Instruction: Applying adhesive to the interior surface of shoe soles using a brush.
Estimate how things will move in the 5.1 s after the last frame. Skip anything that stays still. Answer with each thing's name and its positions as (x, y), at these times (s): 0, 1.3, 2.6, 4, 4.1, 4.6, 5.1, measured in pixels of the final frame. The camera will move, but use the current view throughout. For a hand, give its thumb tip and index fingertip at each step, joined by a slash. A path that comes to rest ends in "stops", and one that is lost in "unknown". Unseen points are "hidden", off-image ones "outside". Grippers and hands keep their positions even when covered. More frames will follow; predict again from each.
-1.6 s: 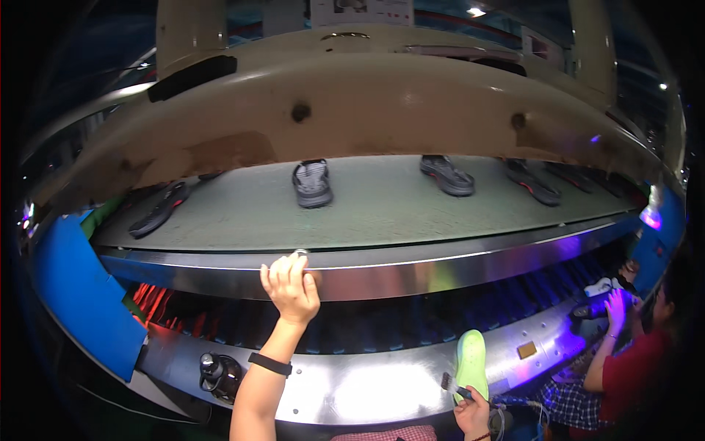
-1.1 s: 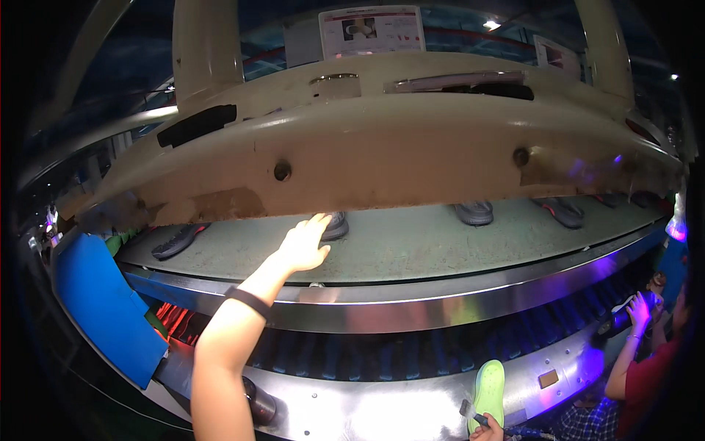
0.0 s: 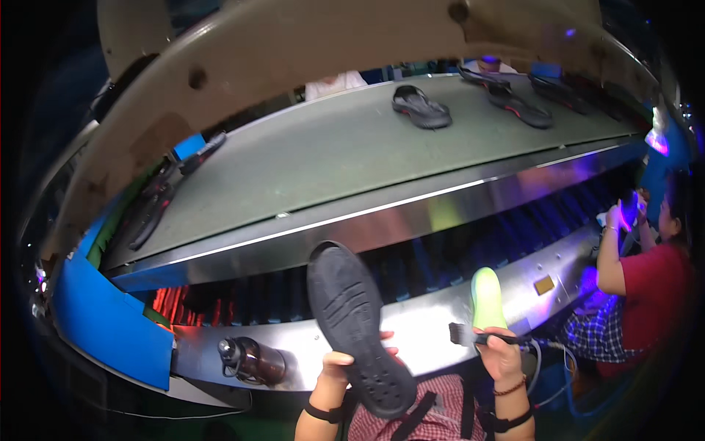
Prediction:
black shoe sole with red accent: (358, 327) (401, 337) (363, 323) (351, 315) (353, 312) (415, 293) (448, 344)
glue brush with black handle and feed tube: (485, 338) (411, 343) (436, 375) (459, 378) (454, 370) (453, 391) (466, 380)
left hand: (338, 355)/(375, 321) (364, 336)/(396, 324) (322, 341)/(381, 311) (294, 331)/(350, 295) (295, 327)/(354, 292) (369, 358)/(404, 330) (404, 361)/(430, 359)
right hand: (490, 340)/(487, 329) (401, 344)/(400, 333) (424, 381)/(418, 371) (447, 389)/(438, 377) (450, 381)/(443, 369) (443, 402)/(432, 392) (460, 396)/(445, 393)

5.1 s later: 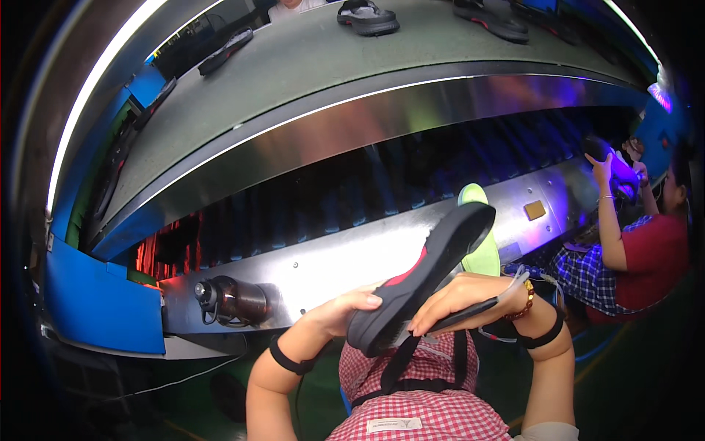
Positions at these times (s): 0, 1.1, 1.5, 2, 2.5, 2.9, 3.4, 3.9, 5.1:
black shoe sole with red accent: (424, 276) (396, 287) (363, 267) (383, 287) (340, 270) (345, 270) (328, 264) (323, 262) (326, 215)
glue brush with black handle and feed tube: (449, 320) (464, 291) (440, 291) (428, 285) (422, 330) (422, 313) (428, 321) (441, 306) (421, 311)
left hand: (375, 295)/(408, 290) (308, 306)/(344, 300) (319, 252)/(354, 236) (329, 260)/(393, 249) (275, 265)/(338, 238) (277, 265)/(347, 238) (254, 277)/(315, 226) (247, 271)/(313, 223) (281, 286)/(348, 231)
right hand: (443, 340)/(425, 336) (463, 312)/(454, 299) (436, 300)/(431, 285) (417, 290)/(413, 281) (419, 334)/(413, 325) (411, 327)/(403, 316) (421, 336)/(410, 323) (435, 319)/(427, 310) (416, 316)/(406, 303)

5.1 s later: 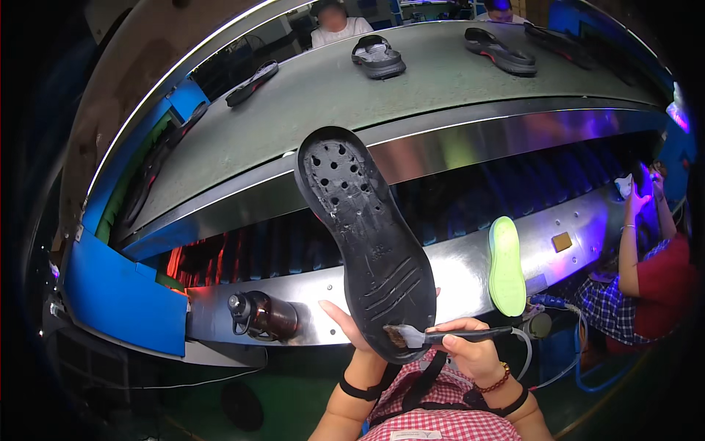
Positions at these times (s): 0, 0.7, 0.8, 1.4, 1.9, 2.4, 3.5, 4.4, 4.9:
black shoe sole with red accent: (369, 243) (429, 245) (446, 252) (450, 303) (442, 321) (430, 320) (443, 289) (426, 293) (284, 141)
glue brush with black handle and feed tube: (449, 336) (455, 361) (465, 350) (479, 352) (497, 345) (515, 325) (476, 306) (428, 356) (504, 314)
left hand: (322, 305)/(388, 258) (366, 308)/(412, 281) (376, 308)/(418, 287) (407, 313)/(431, 313) (402, 326)/(422, 330) (383, 334)/(405, 335) (398, 308)/(431, 306) (389, 315)/(413, 315) (212, 202)/(255, 160)
right hand: (444, 340)/(436, 329) (443, 373)/(432, 362) (448, 372)/(437, 362) (474, 364)/(452, 360) (492, 352)/(475, 348) (508, 334)/(492, 328) (466, 316)/(460, 307) (425, 360)/(425, 344) (553, 306)/(519, 309)

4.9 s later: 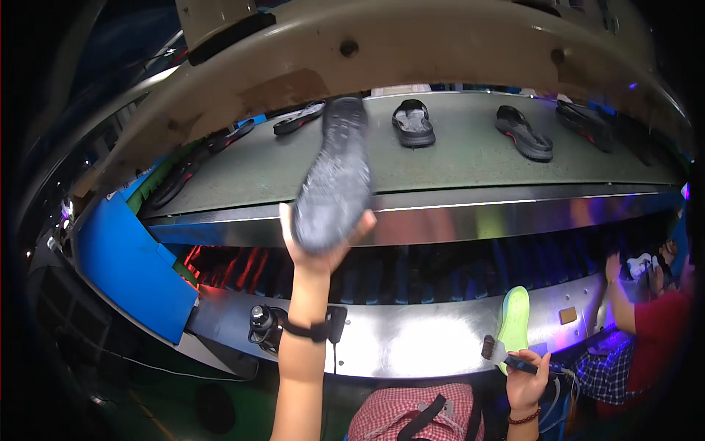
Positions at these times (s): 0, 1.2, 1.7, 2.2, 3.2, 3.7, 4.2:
black shoe sole with red accent: (335, 176) (271, 155) stops
black shoe sole with red accent: (413, 123) (403, 125) (415, 201) (426, 340) (437, 344) (439, 354) (424, 336)
glue brush with black handle and feed tube: (510, 358) (499, 352) (528, 343) (520, 340) (446, 344) (472, 344) (464, 379)
left hand: (278, 209)/(328, 184) (386, 156)/(387, 131) (387, 236)/(388, 220) (401, 356)/(440, 350) (400, 343)/(438, 334) (391, 343)/(439, 334) (377, 335)/(436, 323)
right hand: (553, 353)/(524, 354) (495, 356)/(494, 346) (527, 344)/(526, 336) (520, 342)/(518, 333) (438, 346)/(438, 334) (458, 357)/(456, 343) (456, 384)/(450, 371)

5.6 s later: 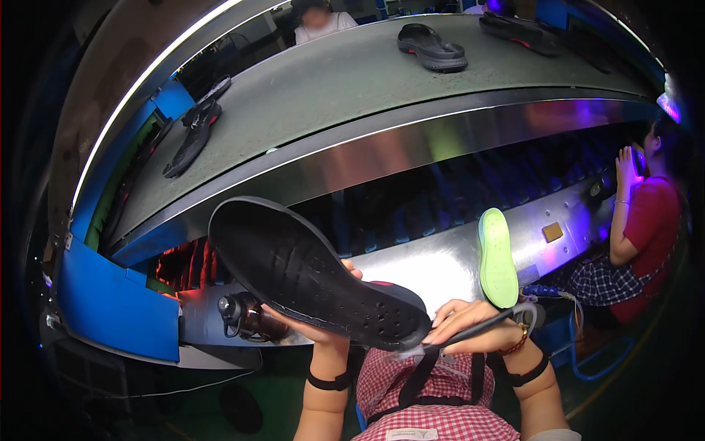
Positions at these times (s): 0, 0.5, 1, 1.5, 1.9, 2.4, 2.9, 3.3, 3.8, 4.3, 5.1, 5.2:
black shoe sole with red accent: (312, 278) (366, 238) (439, 291) (435, 308) (424, 295) (401, 289) (407, 306) (372, 294) (380, 295) (365, 282) (362, 274) (360, 275)
glue brush with black handle and feed tube: (454, 336) (441, 352) (462, 341) (495, 322) (486, 294) (449, 297) (445, 299) (447, 348) (454, 318) (467, 329) (477, 305) (477, 321)
left hand: (262, 303)/(316, 249) (335, 321)/(382, 275) (385, 324)/(421, 313) (380, 313)/(414, 315) (350, 313)/(381, 307) (345, 276)/(397, 260) (356, 283)/(412, 268) (313, 292)/(364, 263) (313, 294)/(375, 258) (299, 296)/(368, 247) (288, 305)/(352, 235) (291, 299)/(357, 232)
right hand: (442, 349)/(429, 337) (435, 365)/(422, 353) (459, 362)/(440, 357) (491, 334)/(473, 332) (488, 314)/(475, 305) (440, 308)/(433, 296) (434, 307)/(429, 296) (441, 350)/(435, 342) (442, 331)/(434, 319) (458, 338)/(450, 331) (474, 321)/(464, 311) (476, 331)/(464, 320)

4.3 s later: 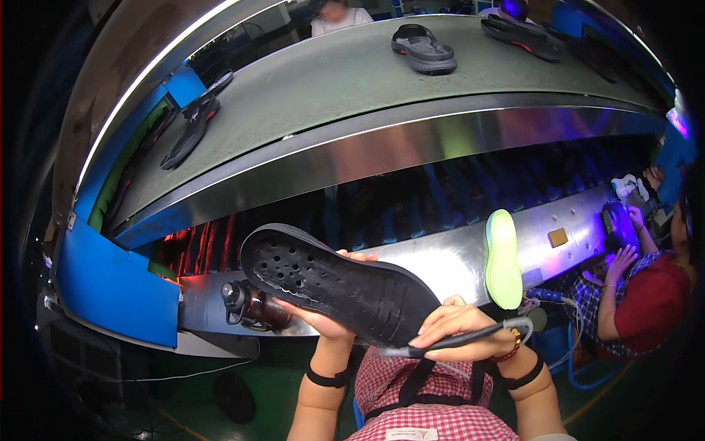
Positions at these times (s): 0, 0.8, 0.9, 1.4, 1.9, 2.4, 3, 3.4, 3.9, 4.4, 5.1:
black shoe sole with red accent: (342, 287) (336, 280) (334, 280) (351, 240) (379, 232) (431, 237) (448, 285) (439, 295) (432, 303) (433, 302) (430, 295)
glue brush with black handle and feed tube: (443, 344) (459, 319) (456, 336) (448, 324) (436, 335) (457, 345) (471, 339) (482, 324) (497, 320) (513, 296) (529, 277)
left hand: (277, 294)/(347, 252) (263, 304)/(328, 240) (265, 299)/(334, 238) (308, 295)/(351, 251) (337, 295)/(397, 257) (364, 295)/(410, 271) (404, 299)/(428, 299) (403, 304)/(423, 305) (395, 314)/(415, 313) (394, 321)/(408, 311) (390, 316)/(407, 305)
right hand: (433, 352)/(425, 344) (453, 336)/(444, 324) (455, 346)/(443, 334) (455, 328)/(442, 318) (430, 343)/(421, 330) (449, 357)/(434, 348) (471, 352)/(452, 349) (480, 335)/(463, 332) (496, 324)/(479, 323) (509, 307)/(494, 302) (526, 290)/(512, 280)

